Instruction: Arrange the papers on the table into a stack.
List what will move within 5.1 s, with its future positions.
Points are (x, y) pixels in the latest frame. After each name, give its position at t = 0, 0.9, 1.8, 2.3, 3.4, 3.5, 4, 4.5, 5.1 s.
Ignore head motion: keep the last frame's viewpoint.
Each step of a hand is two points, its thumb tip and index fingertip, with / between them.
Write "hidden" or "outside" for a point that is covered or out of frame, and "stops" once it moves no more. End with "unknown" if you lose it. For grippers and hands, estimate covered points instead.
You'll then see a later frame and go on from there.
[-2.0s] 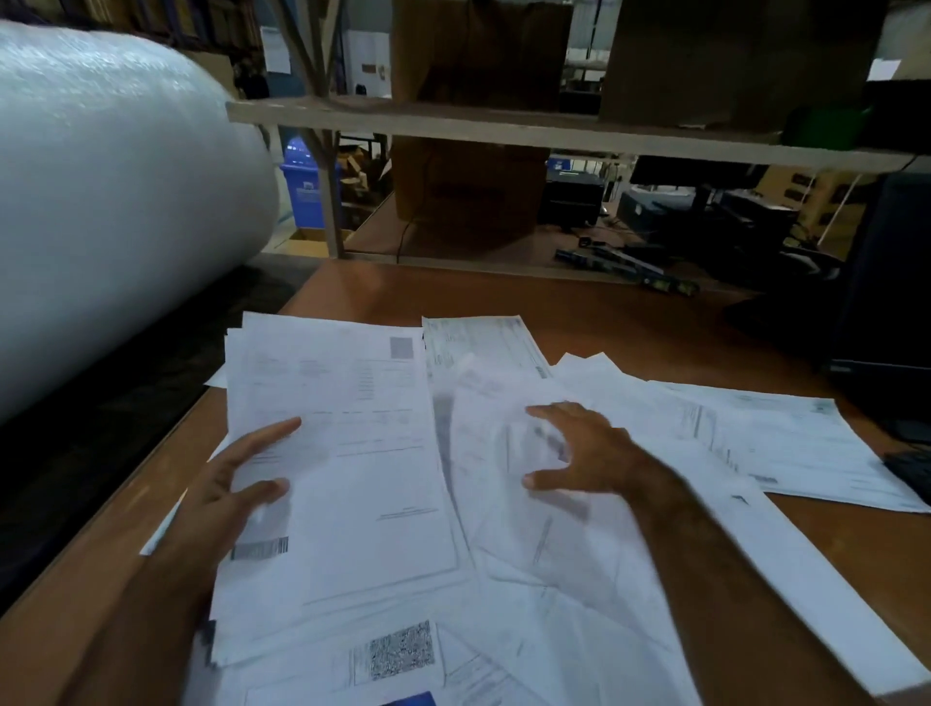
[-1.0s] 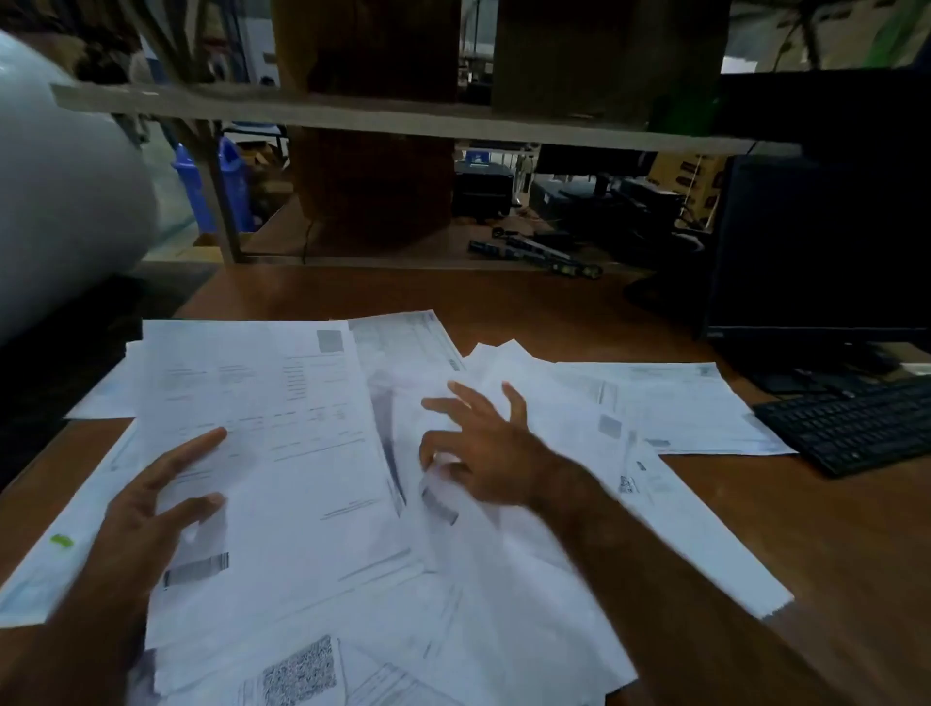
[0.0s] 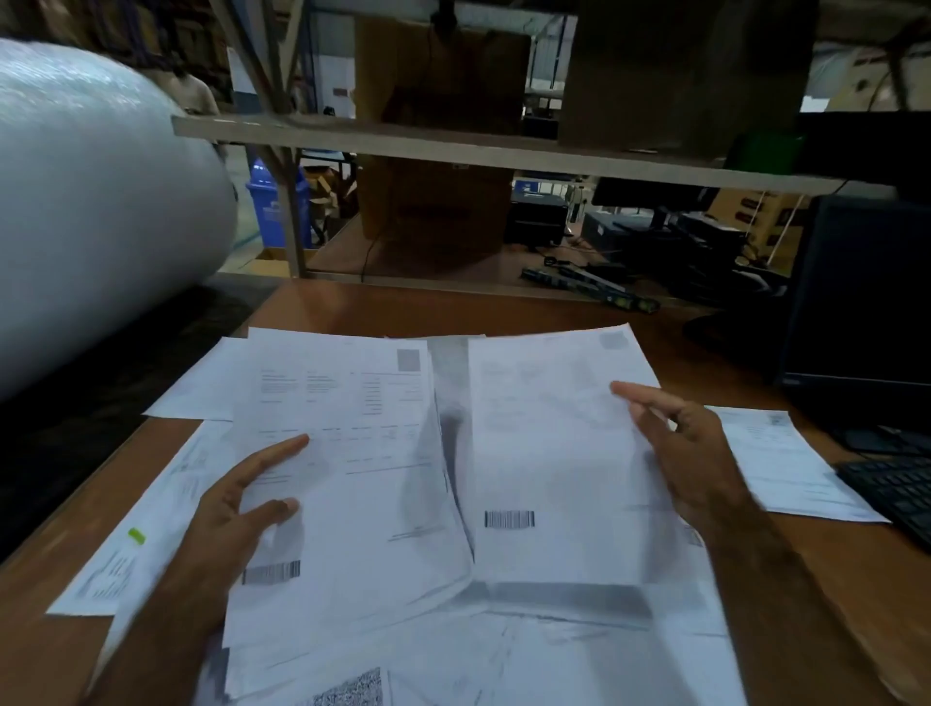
stack of printed papers: (346, 492) (390, 503) (353, 493) (372, 485) (380, 500) (377, 501) (367, 490) (357, 487) (364, 494)
invoice sheet with barcode: (564, 459) (394, 481) (353, 486) (372, 470) (342, 479) (317, 496) hidden hidden hidden
e-way bill with centered QR code: (758, 597) (758, 597) (582, 557) (594, 562) (473, 468) (440, 476) (368, 474) stops
invoice with corner QR code and small barcode: hidden hidden hidden hidden hidden hidden (540, 554) (536, 523) (575, 358)
left hand: (298, 502)/(307, 444) (324, 496)/(342, 456) (308, 495)/(322, 455) (318, 490)/(331, 449) (332, 483)/(339, 425) (343, 485)/(339, 425) (318, 488)/(328, 446) (310, 496)/(317, 455) (318, 491)/(327, 451)
right hand: (628, 398)/(613, 385) (475, 452)/(480, 402) (540, 556)/(518, 505) (571, 513)/(611, 453) (480, 473)/(501, 399) (467, 477)/(487, 403) (464, 450)/(486, 408) (487, 450)/(531, 404) (650, 372)/(648, 326)

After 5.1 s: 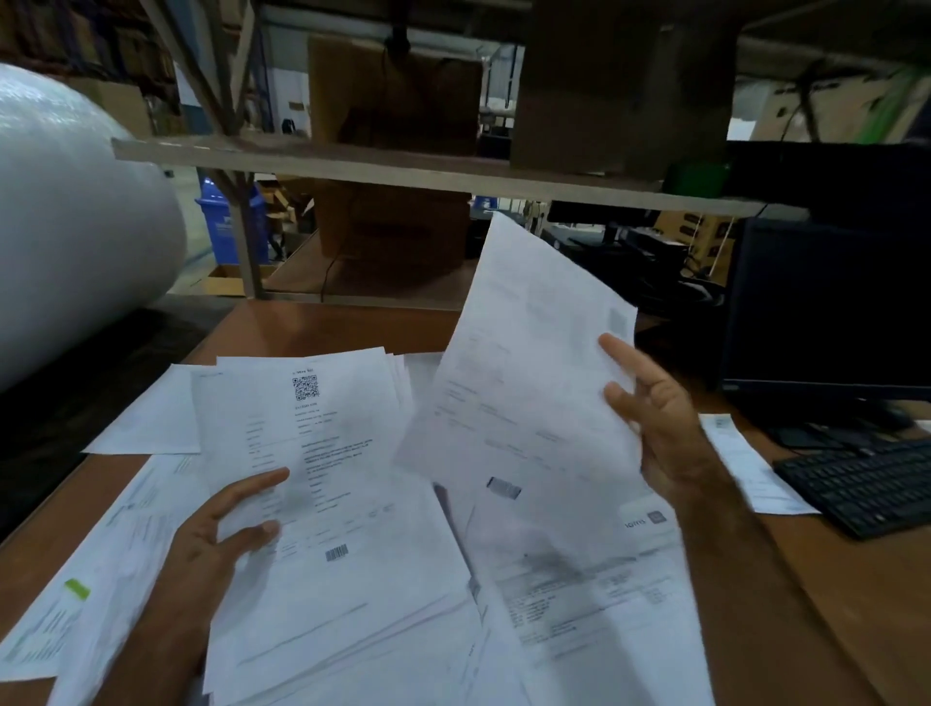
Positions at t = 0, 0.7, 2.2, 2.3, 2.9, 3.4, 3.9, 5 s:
stack of printed papers: (327, 524) (353, 541) (227, 534) (213, 544) (263, 537) (269, 531) (273, 539) (291, 547)
e-way bill with centered QR code: (323, 509) (261, 564) hidden hidden hidden hidden hidden hidden
invoice with corner QR code and small barcode: (531, 378) (395, 515) (228, 512) (214, 524) (264, 515) (265, 514) (272, 519) hidden
me n moms letterhead sheet: (596, 604) (596, 604) (450, 532) (462, 539) (508, 511) (495, 490) (491, 480) (303, 518)
left hand: (278, 524)/(286, 482) (282, 492)/(277, 440) (156, 542)/(173, 490) (138, 550)/(155, 496) (210, 539)/(225, 493) (208, 537)/(222, 491) (214, 540)/(229, 496) (236, 543)/(243, 466)
right hand: (601, 389)/(598, 345) (430, 467)/(447, 414) (402, 544)/(413, 492) (417, 541)/(442, 494) (526, 537)/(533, 497) (528, 496)/(569, 450) (524, 491)/(555, 454) (363, 536)/(366, 454)

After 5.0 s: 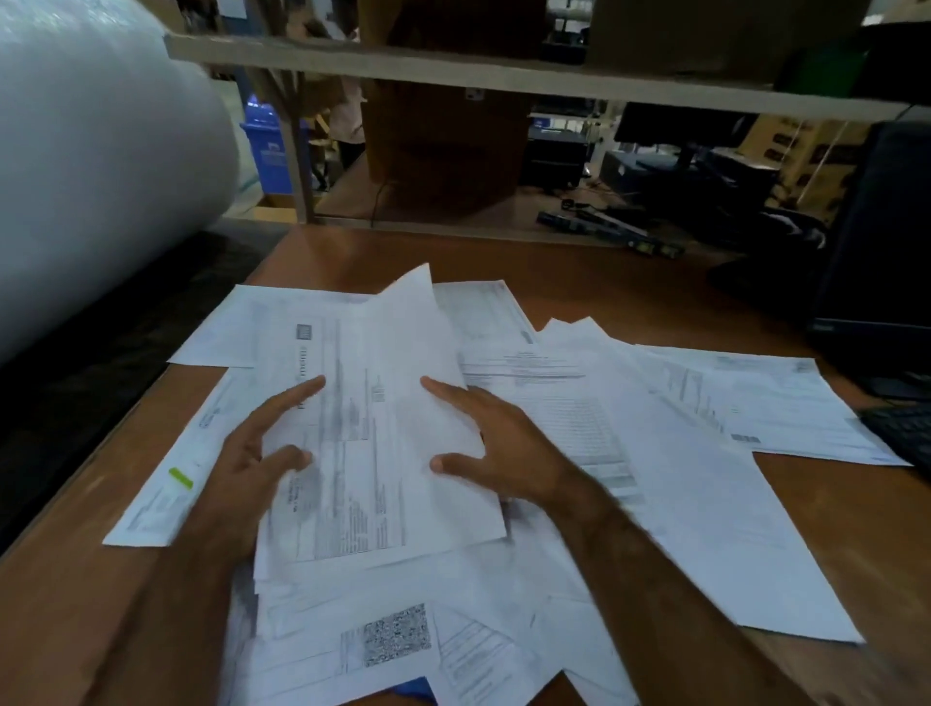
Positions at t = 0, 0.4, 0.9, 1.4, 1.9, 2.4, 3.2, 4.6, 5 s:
stack of printed papers: (364, 459) (359, 428) (354, 434) (357, 439) (378, 444) (360, 445) (362, 442) (378, 436) (385, 449)
me n moms letterhead sheet: (381, 429) (363, 420) (354, 427) (363, 425) (328, 428) hidden hidden hidden hidden
form with table and gray bands: (553, 429) (562, 436) (586, 370) (597, 365) (464, 424) (365, 436) (364, 434) (380, 428) (324, 446)
invoice sheet with barcode: (698, 488) (698, 488) (698, 488) (698, 488) (698, 488) (698, 488) (637, 419) (597, 353) (453, 438)
left hand: (313, 451)/(317, 380) (301, 454)/(317, 392) (297, 453)/(312, 397) (309, 455)/(322, 393) (309, 417)/(312, 375) (297, 449)/(315, 396) (305, 449)/(329, 405) (319, 447)/(334, 385) (315, 415)/(325, 376)
right hand: (431, 453)/(433, 376) (563, 435)/(624, 391) (630, 382)/(636, 352) (643, 369)/(660, 339) (511, 421)/(502, 374) (481, 424)/(505, 370) (573, 347)/(576, 326) (656, 334)/(661, 310) (484, 426)/(516, 348)

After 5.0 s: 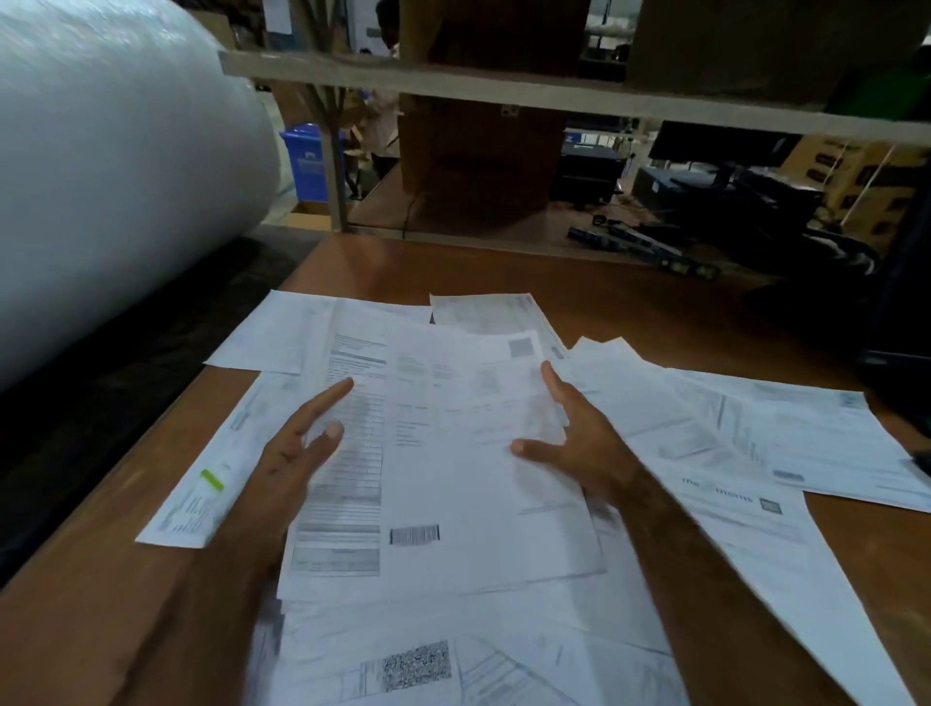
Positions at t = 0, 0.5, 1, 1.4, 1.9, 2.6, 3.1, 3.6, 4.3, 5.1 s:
stack of printed papers: (407, 463) (373, 438) (376, 439) (367, 440) (370, 436) (401, 463) (385, 442) (382, 447) (375, 457) (353, 437)
invoice sheet with barcode: (480, 459) (379, 415) (373, 419) (368, 417) (374, 423) (357, 451) hidden hidden hidden hidden
densely printed grayish form: (492, 317) (492, 317) (498, 319) (570, 397) (607, 462) (492, 416) (393, 420) (414, 446) (422, 454) (395, 435)
me n moms letterhead sheet: (756, 568) (756, 568) (756, 568) (756, 568) (756, 568) (756, 568) (756, 568) (683, 567) (648, 566) (656, 514)
left hand: (340, 425)/(352, 386) (307, 454)/(329, 403) (312, 451)/(318, 399) (305, 456)/(321, 397) (309, 461)/(323, 403) (331, 410)/(334, 381) (322, 456)/(345, 411) (334, 457)/(346, 411) (331, 455)/(344, 414) (308, 454)/(323, 409)
right hand: (507, 444)/(543, 365) (489, 388)/(515, 359) (473, 360)/(491, 356) (566, 475)/(567, 490) (608, 425)/(613, 403) (563, 431)/(558, 379) (474, 442)/(487, 381) (555, 468)/(583, 391) (564, 527)/(584, 459) (631, 570)/(586, 548)

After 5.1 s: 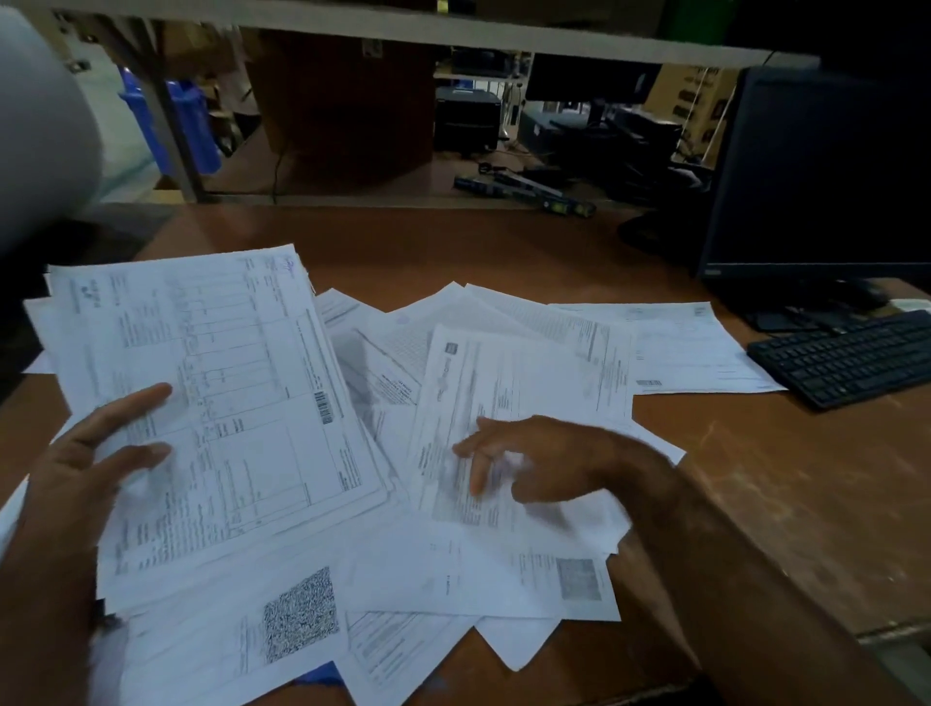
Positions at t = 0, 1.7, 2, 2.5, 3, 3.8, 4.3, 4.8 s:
stack of printed papers: (218, 422) (272, 446) (274, 449) (227, 428) (264, 447) (273, 443) (268, 444) (256, 453)
me n moms letterhead sheet: (524, 437) (200, 403) (185, 422) (145, 421) (184, 441) (168, 431) outside hidden
invoice with dense gray QR code: (495, 575) (495, 575) (495, 575) (469, 470) (479, 299) (452, 417) (276, 501) (210, 457)
left hand: (165, 449)/(172, 397) (199, 410)/(189, 356) (201, 449)/(222, 393) (144, 455)/(166, 398) (188, 460)/(212, 406) (190, 459)/(218, 405) (206, 444)/(191, 373) (195, 408)/(134, 350)
right hand: (513, 492)/(471, 482) (348, 416)/(345, 339) (415, 445)/(417, 367) (496, 383)/(482, 351) (575, 308)/(548, 284) (490, 324)/(428, 271) (258, 433)/(287, 396) (242, 401)/(246, 354)

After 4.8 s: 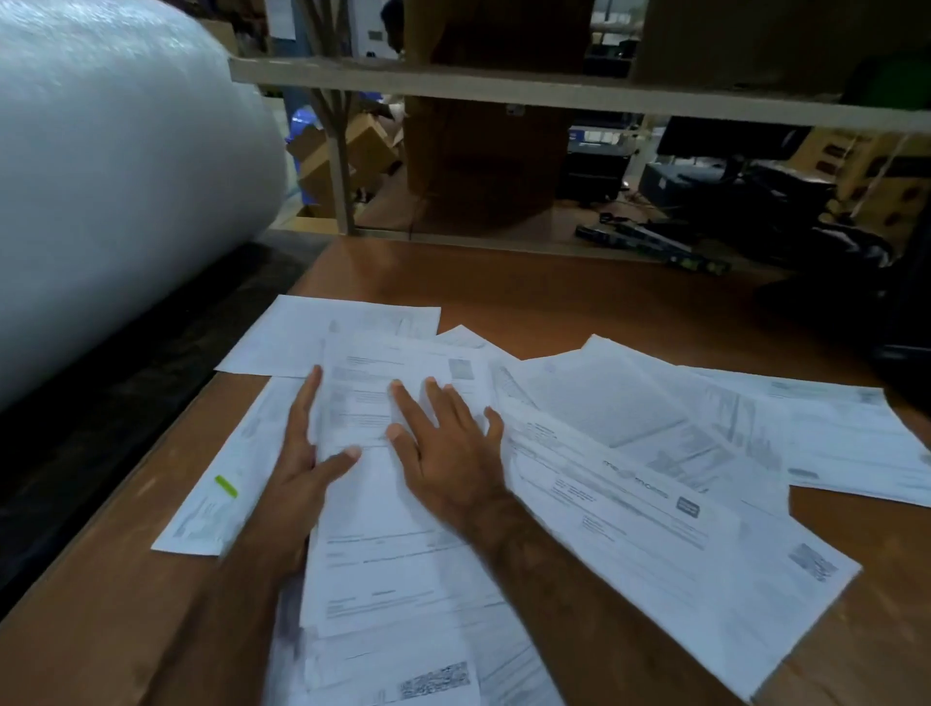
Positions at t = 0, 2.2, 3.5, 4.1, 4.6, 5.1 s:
invoice with dense gray QR code: (407, 488) (359, 576) hidden hidden hidden hidden
me n moms letterhead sheet: (618, 517) (435, 441) (425, 463) (431, 470) hidden hidden
table sheet with round purple stamp: (626, 415) (626, 415) (646, 490) (604, 405) (457, 496) (450, 482)
white sheet with printed table: (720, 415) (720, 415) (720, 415) (720, 415) (720, 415) (679, 482)
left hand: (363, 429)/(326, 370) (354, 419)/(321, 368) (345, 462)/(370, 425) (364, 418)/(377, 418) (354, 455)/(373, 419) (350, 454)/(371, 424)
right hand: (395, 427)/(400, 383) (375, 436)/(391, 389) (653, 475)/(683, 436) (624, 416)/(616, 375) (528, 422)/(549, 375) (635, 445)/(655, 474)

